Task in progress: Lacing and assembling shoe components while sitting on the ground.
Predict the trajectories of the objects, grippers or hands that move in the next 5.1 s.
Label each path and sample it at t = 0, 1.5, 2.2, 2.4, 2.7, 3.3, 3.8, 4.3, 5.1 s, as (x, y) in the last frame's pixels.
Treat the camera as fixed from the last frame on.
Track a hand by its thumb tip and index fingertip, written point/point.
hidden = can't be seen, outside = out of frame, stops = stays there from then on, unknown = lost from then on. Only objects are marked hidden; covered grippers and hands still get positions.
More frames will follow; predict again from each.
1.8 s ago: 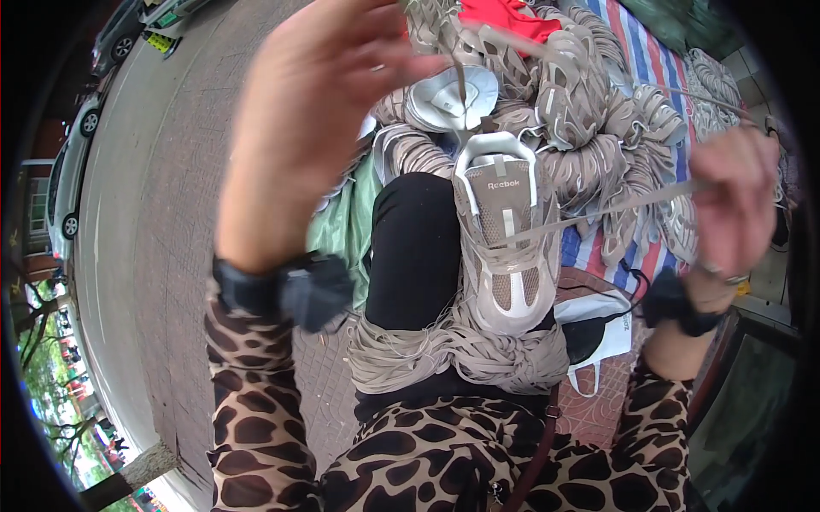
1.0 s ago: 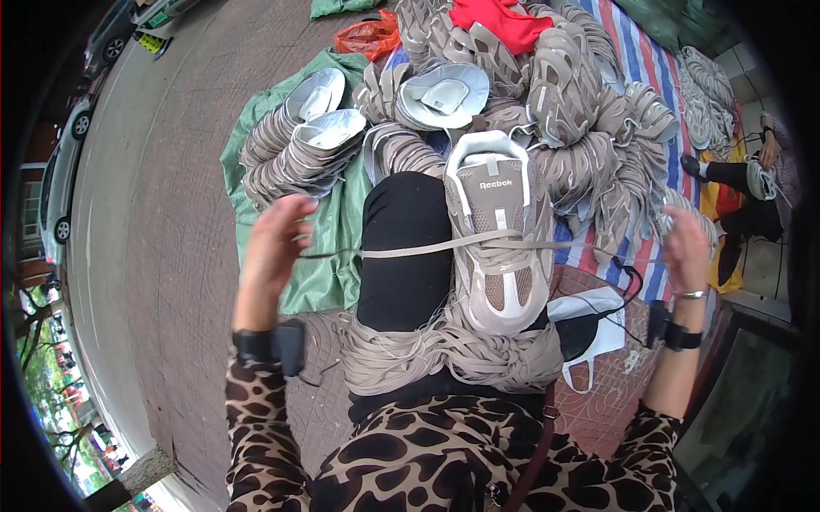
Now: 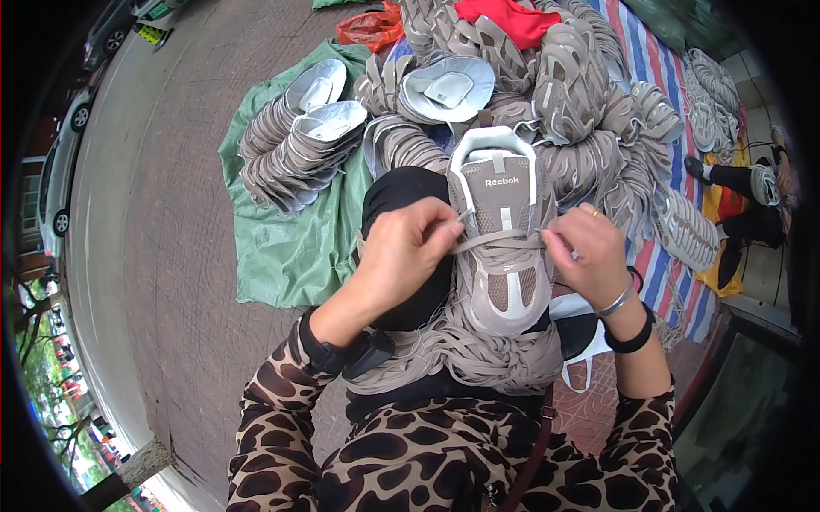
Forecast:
flat taupe shoelace: (500, 241) (491, 247) (484, 208) (489, 242) (489, 217) (477, 226) (487, 231) (498, 226) (507, 240)
left hand: (455, 228)/(454, 230) (492, 191)/(487, 190) (470, 34)/(510, 53) (475, 44)/(500, 59) (489, 29)/(515, 45) (303, 75)/(326, 76) (313, 110)/(338, 110) (223, 162)/(239, 155) (460, 244)/(447, 247)
right hand: (548, 237)/(555, 236) (524, 177)/(524, 175) outside outside (495, 108)/(483, 123) (668, 74)/(650, 58) (547, 152)/(537, 145) (689, 102)/(684, 93) (569, 227)/(567, 221)

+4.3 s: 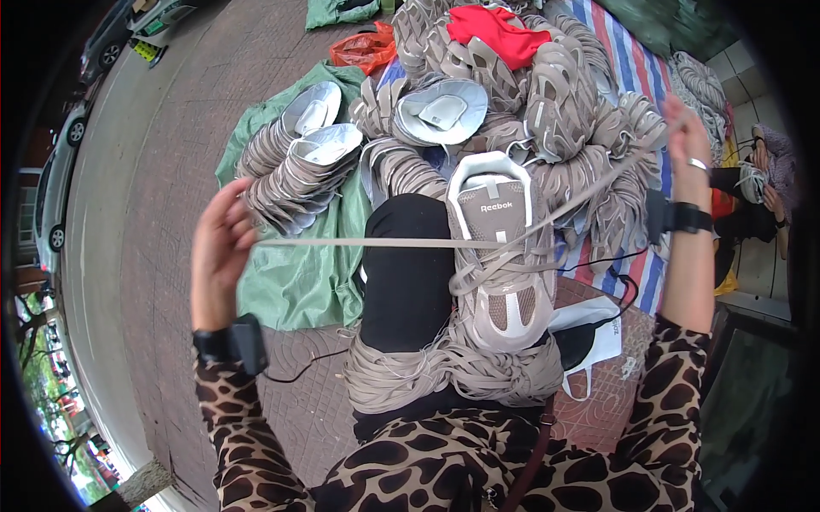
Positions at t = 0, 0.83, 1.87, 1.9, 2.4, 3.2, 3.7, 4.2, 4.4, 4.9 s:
flat taupe shoelace: (493, 248) (502, 261) (508, 262) (508, 262) (503, 266) (481, 248) (495, 262) (506, 261) (506, 258) (504, 264)
left hand: (224, 191)/(239, 184) (458, 267)/(445, 271) (459, 266)/(476, 237) (458, 266)/(475, 237) (472, 257)/(458, 253) (469, 90)/(458, 86) (422, 6)/(420, 17) (483, 299)/(473, 286) (479, 282)/(457, 264) (453, 268)/(443, 269)
right hand: (675, 110)/(670, 100) (562, 245)/(560, 239) (549, 244)/(556, 244) (548, 245)/(556, 245) (539, 245)/(531, 223) (464, 80)/(459, 98) (534, 49)/(524, 45) (537, 204)/(509, 171) (550, 202)/(536, 186) (551, 268)/(548, 263)

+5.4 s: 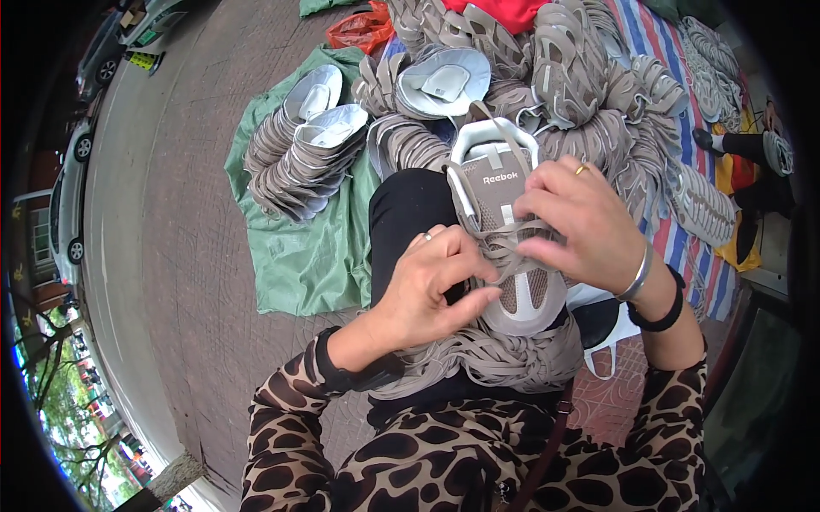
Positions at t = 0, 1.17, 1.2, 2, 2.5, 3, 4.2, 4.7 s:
flat taupe shoelace: (507, 239) (526, 217) (525, 217) (522, 217) (512, 223) (520, 236) (528, 228) (527, 229)
left hand: (487, 290)/(486, 278) (498, 233)/(501, 208) (503, 233)/(508, 206) (476, 217)/(468, 207) (451, 180)/(457, 167) (510, 221)/(481, 206) (498, 216)/(485, 208) (497, 214)/(483, 207)
right hand: (536, 234)/(535, 213) (584, 176)/(569, 167) (583, 177)/(566, 165) (597, 215)/(593, 200) (534, 260)/(534, 222) (556, 251)/(549, 236) (568, 228)/(559, 227) (566, 236)/(567, 207)

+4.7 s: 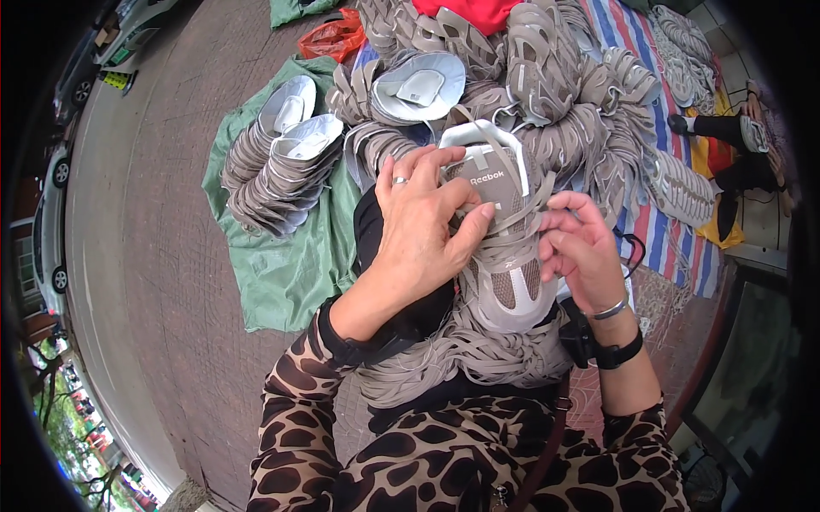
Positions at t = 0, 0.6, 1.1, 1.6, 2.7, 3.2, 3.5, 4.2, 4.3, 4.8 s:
flat taupe shoelace: (515, 228) (506, 224) (503, 235) (494, 227) (500, 228) (507, 229) (501, 227) stops
left hand: (484, 216)/(470, 210) (436, 197)/(424, 201) (469, 226)/(451, 218) (411, 226)/(398, 232) (448, 219)/(433, 196) (456, 223)/(455, 209) (412, 208)/(421, 189) (404, 242)/(425, 233) (409, 237)/(423, 227) (471, 249)/(458, 239)
right hand: (553, 232)/(551, 203) (537, 242)/(547, 210) (534, 254)/(532, 243) (548, 220)/(535, 189) (548, 223)/(551, 206) (558, 202)/(556, 209) (539, 198)/(533, 188) (449, 173)/(455, 166) (441, 173)/(455, 164) (444, 153)/(449, 141)

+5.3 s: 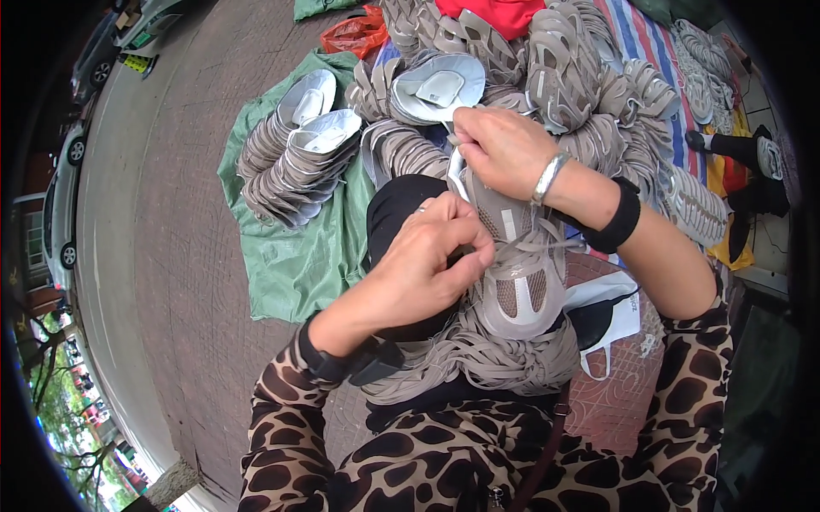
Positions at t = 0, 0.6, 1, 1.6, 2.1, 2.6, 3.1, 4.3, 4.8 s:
flat taupe shoelace: (516, 243) (514, 232) (516, 242) (540, 231) (524, 234) (524, 237) (514, 243) (510, 238) (543, 210)
left hand: (479, 256)/(475, 251) (464, 208)/(467, 195) (508, 160)/(513, 154) (511, 247)/(520, 227) (496, 244)/(493, 235) (527, 301)/(529, 292) (524, 263)/(540, 218) (503, 130)/(501, 133) (505, 234)/(512, 217)
right hand: (466, 146)/(473, 138) (545, 35)/(554, 40) (536, 78)/(542, 87) (566, 232)/(561, 203) (519, 142)/(507, 125) (510, 126)/(491, 114) (515, 71)/(504, 62) (528, 210)/(524, 208) (660, 152)/(643, 129)

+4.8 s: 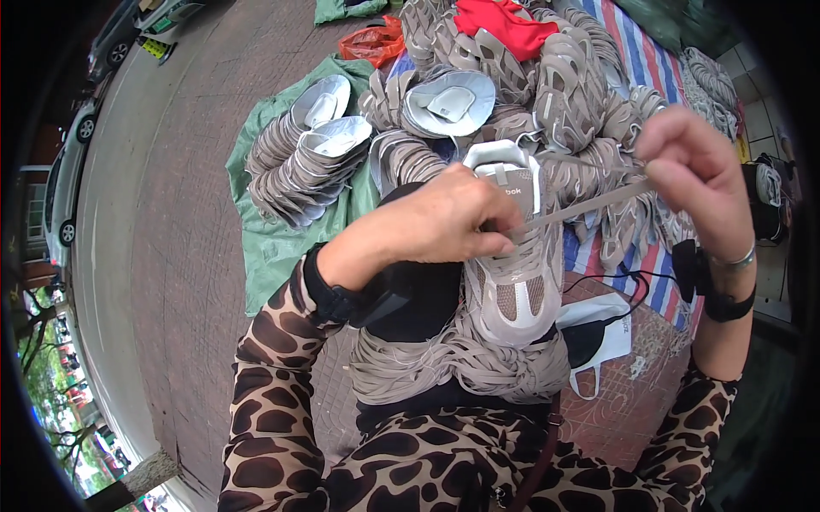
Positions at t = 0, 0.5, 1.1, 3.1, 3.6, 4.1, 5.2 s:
flat taupe shoelace: (545, 221) (526, 239) (496, 248) (500, 248) (503, 248) (514, 247) (504, 246)
left hand: (506, 243)/(514, 228) (395, 244)/(406, 264) (508, 299)/(504, 235) (487, 234)/(486, 231) (485, 225)/(475, 219) (495, 228)/(487, 226) (514, 159)/(532, 159)
right hand: (657, 172)/(642, 150) (660, 225)/(648, 210) (536, 301)/(536, 283) (551, 251)/(519, 233) (558, 258)/(539, 234) (543, 245)/(540, 219) (711, 331)/(715, 320)

